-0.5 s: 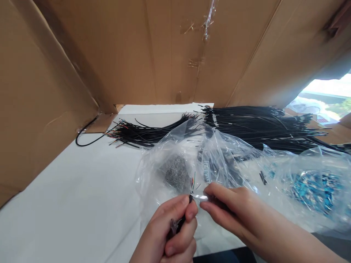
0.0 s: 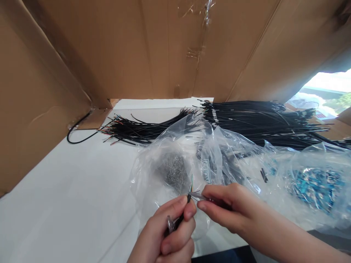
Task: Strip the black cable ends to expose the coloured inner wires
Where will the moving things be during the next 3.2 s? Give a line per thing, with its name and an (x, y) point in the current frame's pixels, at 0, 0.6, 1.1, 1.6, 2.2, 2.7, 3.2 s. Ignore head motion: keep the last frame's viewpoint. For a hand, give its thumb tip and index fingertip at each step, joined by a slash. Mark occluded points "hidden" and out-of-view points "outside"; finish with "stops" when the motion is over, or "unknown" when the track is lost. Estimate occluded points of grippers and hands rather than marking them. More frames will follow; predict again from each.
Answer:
black cable with coloured inner wires: (188, 199) (188, 195) hidden hidden (181, 195) (188, 206) (192, 216)
small metal snips: (202, 197) (202, 195) (200, 200) (194, 195) (192, 193) (201, 202) (206, 213)
right hand: (195, 209)/(216, 222) (197, 204)/(220, 216) (197, 211)/(217, 221) (188, 205)/(207, 214) (189, 199)/(205, 210) (197, 209)/(219, 220) (201, 220)/(220, 231)

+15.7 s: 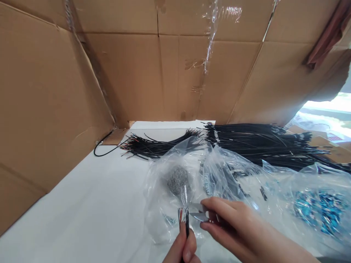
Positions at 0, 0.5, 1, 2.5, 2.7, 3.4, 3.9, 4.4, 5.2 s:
small metal snips: (202, 216) (197, 203) (192, 212) (179, 207) (179, 207) (180, 209) (185, 209) (185, 210) (182, 211)
right hand: (205, 224)/(199, 218) (197, 208)/(201, 218) (192, 221)/(195, 229) (182, 212)/(186, 221) (181, 212)/(187, 222) (182, 212)/(190, 222) (187, 223)/(197, 225) (191, 224)/(204, 216) (177, 231)/(198, 225)

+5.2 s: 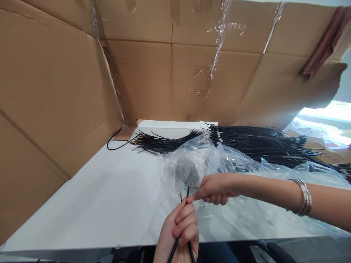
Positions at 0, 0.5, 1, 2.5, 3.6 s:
left hand: (186, 207)/(176, 212) (186, 207)/(176, 211) (187, 205)/(178, 211) (184, 203)/(180, 209) (185, 202)/(192, 203)
right hand: (191, 203)/(208, 198) (194, 201)/(206, 204) (195, 196)/(204, 199) (196, 197)/(201, 199) (197, 199)/(202, 201)

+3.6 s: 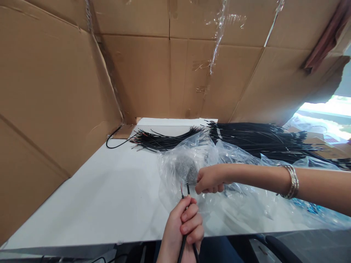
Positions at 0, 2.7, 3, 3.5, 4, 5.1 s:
left hand: (185, 198)/(192, 200) (184, 192)/(197, 197) (184, 192)/(197, 197) (191, 189)/(197, 197) (193, 189)/(197, 203) (190, 192)/(192, 210)

